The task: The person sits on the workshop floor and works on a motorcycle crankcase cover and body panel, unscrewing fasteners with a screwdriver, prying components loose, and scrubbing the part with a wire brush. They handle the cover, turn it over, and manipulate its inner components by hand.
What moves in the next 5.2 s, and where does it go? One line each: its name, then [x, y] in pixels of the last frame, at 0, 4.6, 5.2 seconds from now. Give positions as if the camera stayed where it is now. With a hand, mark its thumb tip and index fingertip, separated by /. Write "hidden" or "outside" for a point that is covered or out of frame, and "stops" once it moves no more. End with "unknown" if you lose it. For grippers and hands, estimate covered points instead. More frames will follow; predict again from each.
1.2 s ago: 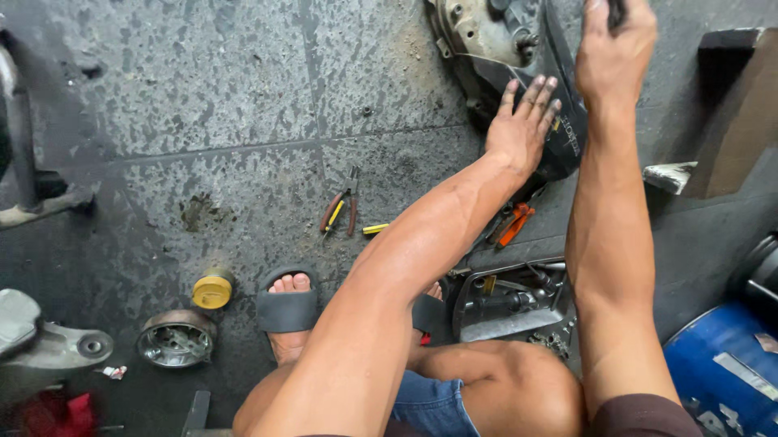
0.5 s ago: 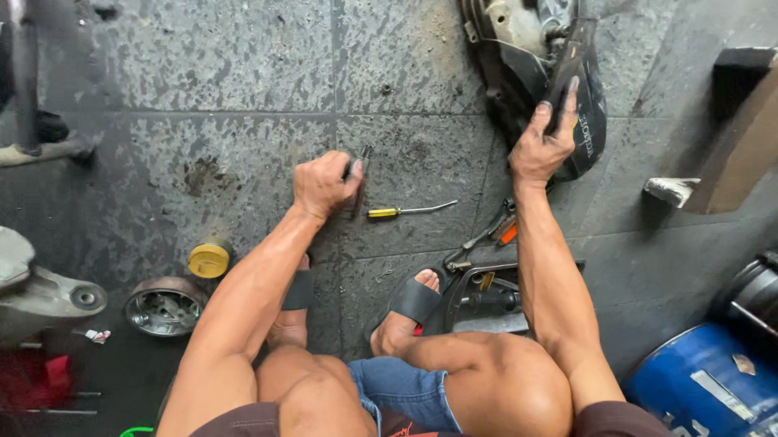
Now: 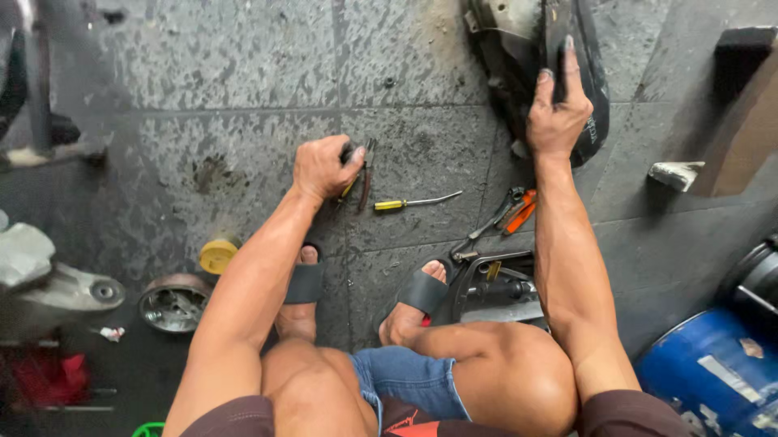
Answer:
wire brush: [556, 42] [417, 269] [417, 269]

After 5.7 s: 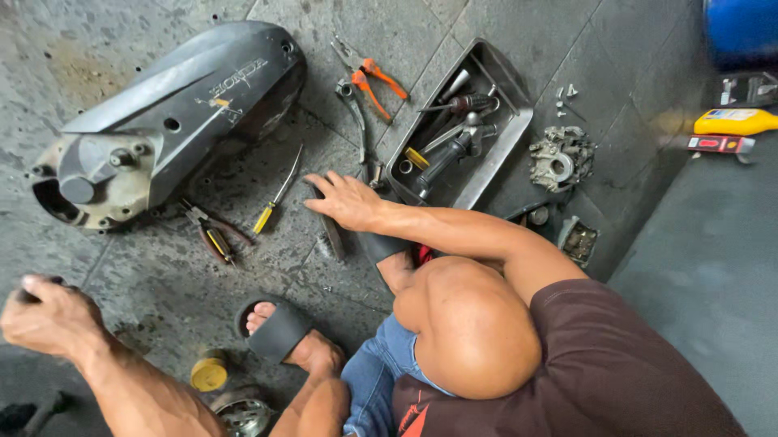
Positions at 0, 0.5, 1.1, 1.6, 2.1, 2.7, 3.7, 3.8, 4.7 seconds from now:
small grey plastic cover panel: hidden hidden hidden hidden hidden outside [191, 277] [203, 271] [250, 273]
bent yellow-handled screwdriver: [277, 198] [277, 198] [277, 198] [277, 198] [277, 198] [277, 198] [277, 198] [277, 198] [294, 195]
left hand: [42, 289]/[46, 293] [63, 195]/[73, 195] outside outside outside [250, 71]/[226, 54] [141, 306]/[164, 270] [168, 299]/[181, 270] [210, 306]/[203, 300]

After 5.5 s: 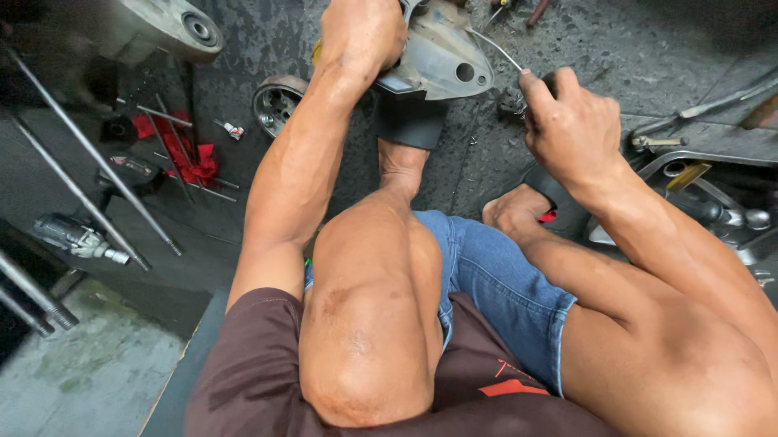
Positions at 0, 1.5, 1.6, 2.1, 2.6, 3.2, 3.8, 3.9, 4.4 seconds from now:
small grey plastic cover panel: [433, 53] [445, 49] [443, 56] [441, 65] [443, 68] [443, 64] [449, 61] [449, 62] [452, 52]
bent yellow-handled screwdriver: [520, 69] [505, 48] [509, 65] [498, 68] [498, 74] [487, 70] [514, 49] [515, 50] [587, 64]
left hand: [386, 22]/[379, 11] [388, 28]/[388, 18] [391, 29]/[392, 22] [392, 34]/[386, 23] [388, 35]/[385, 23] [391, 30]/[389, 17] [412, 28]/[404, 3] [409, 22]/[404, 8] [403, 32]/outside
right hand: [536, 113]/[528, 86] [521, 90]/[512, 54] [532, 111]/[513, 71] [509, 114]/[493, 78] [514, 119]/[503, 79] [503, 103]/[494, 75] [530, 85]/[527, 59] [531, 86]/[528, 60] [590, 87]/[595, 55]

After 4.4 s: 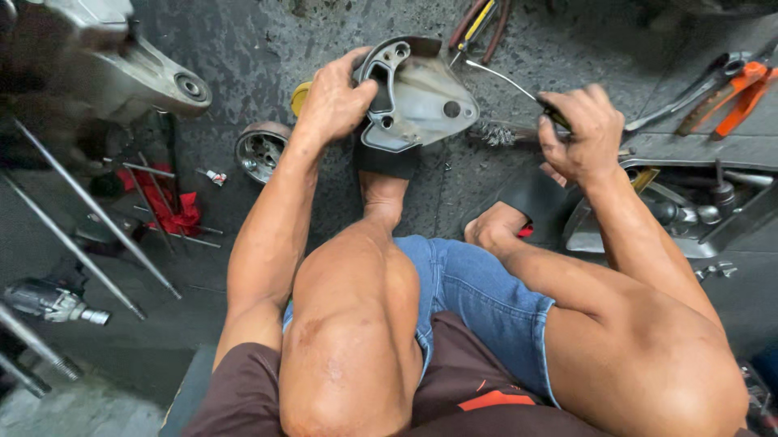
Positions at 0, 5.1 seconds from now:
bent yellow-handled screwdriver: [532, 97] [569, 99]
right hand: [539, 117]/[537, 90] [637, 117]/[653, 116]

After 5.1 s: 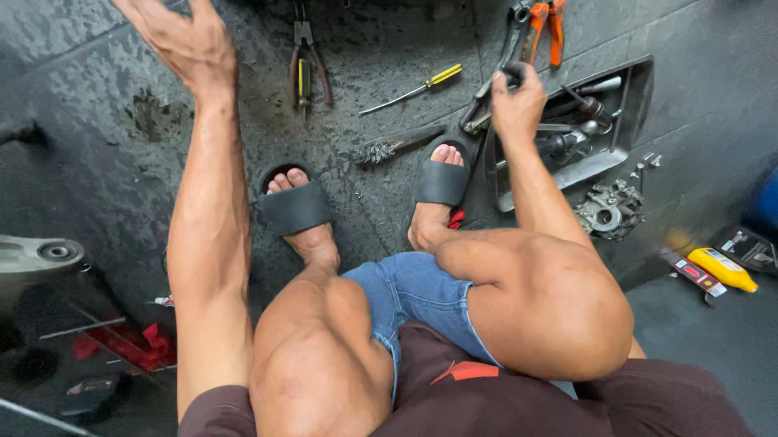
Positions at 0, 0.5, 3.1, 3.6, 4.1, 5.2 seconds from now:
bunch of small silver bolts: [650, 161] [650, 161] [650, 161] [676, 169] [703, 176] hidden
right hand: [491, 75]/[504, 68] [506, 43]/[523, 39] unknown

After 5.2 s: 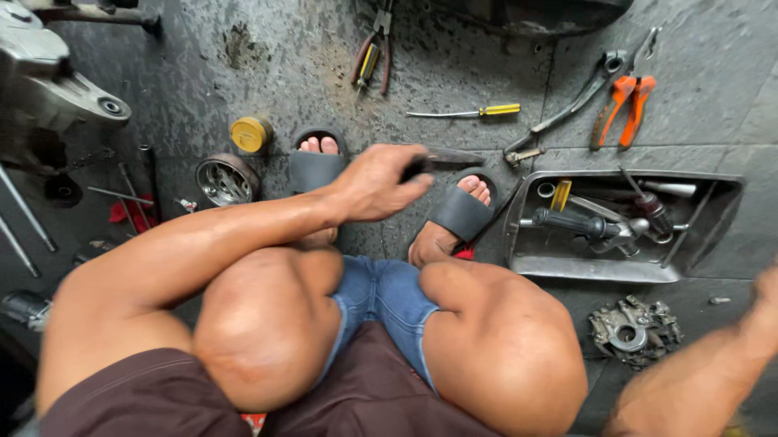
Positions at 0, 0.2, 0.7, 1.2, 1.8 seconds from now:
bunch of small silver bolts: hidden hidden hidden [262, 92] [212, 106]
long metal hex key: hidden hidden [361, 126] [343, 84] [384, 30]
left hand: [426, 180]/[422, 166] [464, 123]/[473, 130] [404, 41]/[426, 58] [360, 49]/[392, 44] [325, 90]/[376, 59]
right hand: [761, 230]/[774, 230] [536, 167]/[537, 159] [348, 99]/[353, 85] [334, 66]/[330, 33] [395, 14]/[403, 6]

